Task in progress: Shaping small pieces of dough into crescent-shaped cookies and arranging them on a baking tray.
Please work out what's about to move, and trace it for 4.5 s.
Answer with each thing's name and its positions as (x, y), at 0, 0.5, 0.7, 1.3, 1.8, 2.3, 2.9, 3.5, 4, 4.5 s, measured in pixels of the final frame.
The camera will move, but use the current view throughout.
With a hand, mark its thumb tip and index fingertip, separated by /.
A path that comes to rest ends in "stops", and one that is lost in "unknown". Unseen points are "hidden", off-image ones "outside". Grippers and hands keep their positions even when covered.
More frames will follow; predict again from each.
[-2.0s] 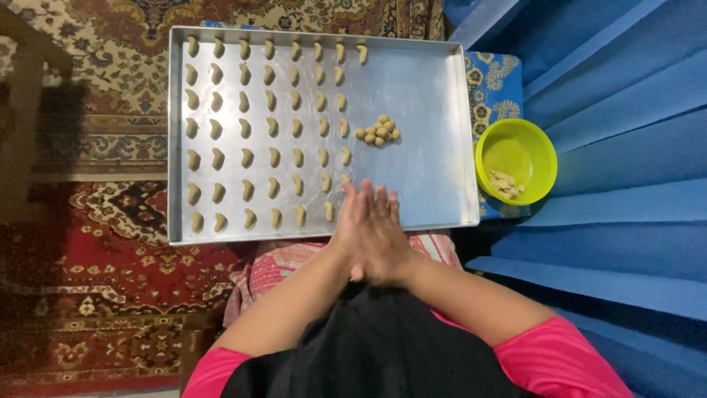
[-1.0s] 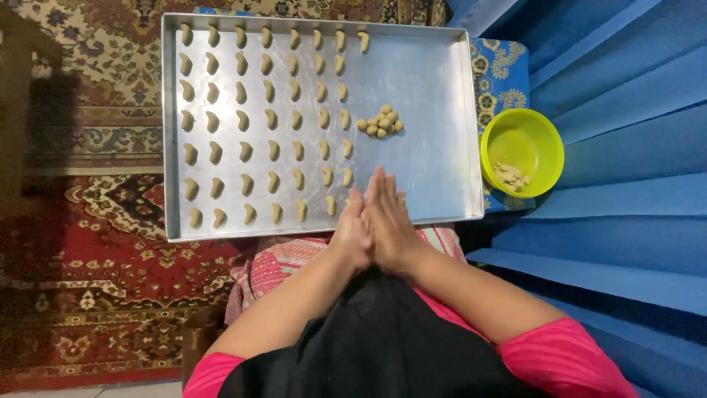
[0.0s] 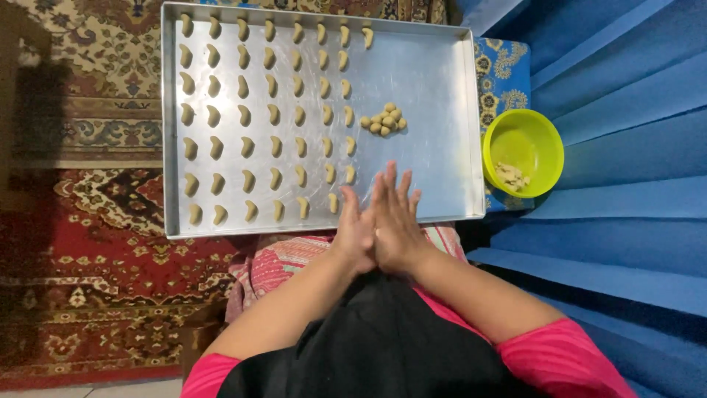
small piece of cookie dough: hidden hidden hidden hidden (384, 220) (393, 217) (391, 193) (377, 167) (378, 166) (371, 171)
left hand: (338, 188)/(394, 180) (350, 187)/(386, 175) (340, 188)/(393, 178) (341, 181)/(403, 175) (333, 190)/(371, 180) (381, 194)/(373, 173) (308, 184)/(316, 174) (333, 199)/(336, 192) stops
right hand: (351, 241)/(381, 173) (360, 221)/(397, 160) (359, 214)/(392, 164) (361, 244)/(382, 171) (377, 230)/(381, 212) (389, 228)/(385, 227) (389, 202)/(392, 198) (377, 175)/(384, 172) (375, 175)/(384, 169) (371, 130)/(364, 122)

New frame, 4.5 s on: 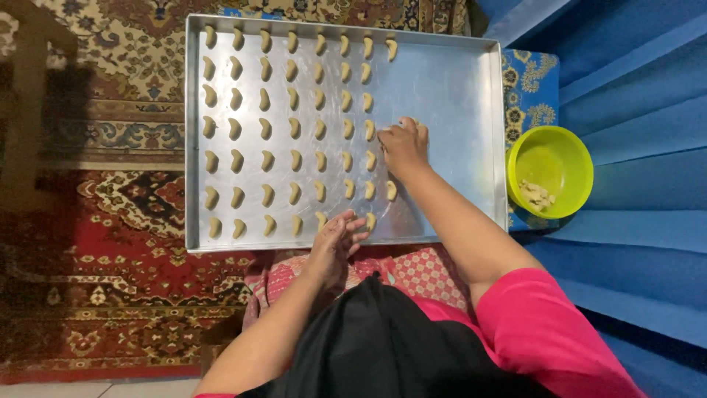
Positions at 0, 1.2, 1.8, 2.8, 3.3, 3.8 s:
left hand: (342, 218)/(351, 212) (343, 216)/(393, 194) (354, 209)/(398, 223) (347, 218)/(396, 206) (352, 226)/(409, 220) (350, 222)/(401, 221)
right hand: (386, 145)/(378, 137) (355, 278)/(387, 204) (352, 315)/(368, 235) (357, 316)/(377, 226) (369, 255)/(415, 188) (366, 267)/(404, 194)

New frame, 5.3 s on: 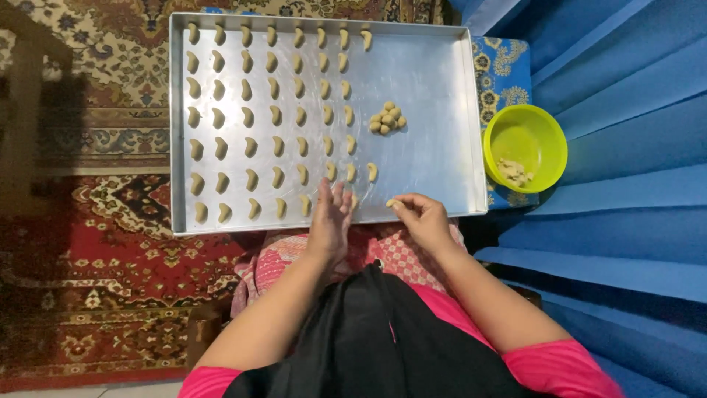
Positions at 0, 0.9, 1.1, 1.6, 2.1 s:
small piece of cookie dough: (392, 202) (384, 195) (377, 198) stops
left hand: (317, 183)/(324, 176) (331, 191)/(335, 187) (332, 192)/(336, 189) (335, 191)/(338, 190) (334, 195)/(342, 192)
right hand: (394, 207)/(393, 201) (384, 199)/(387, 193) (376, 203)/(381, 198) (376, 199)/(384, 197) (397, 170)/(400, 169)

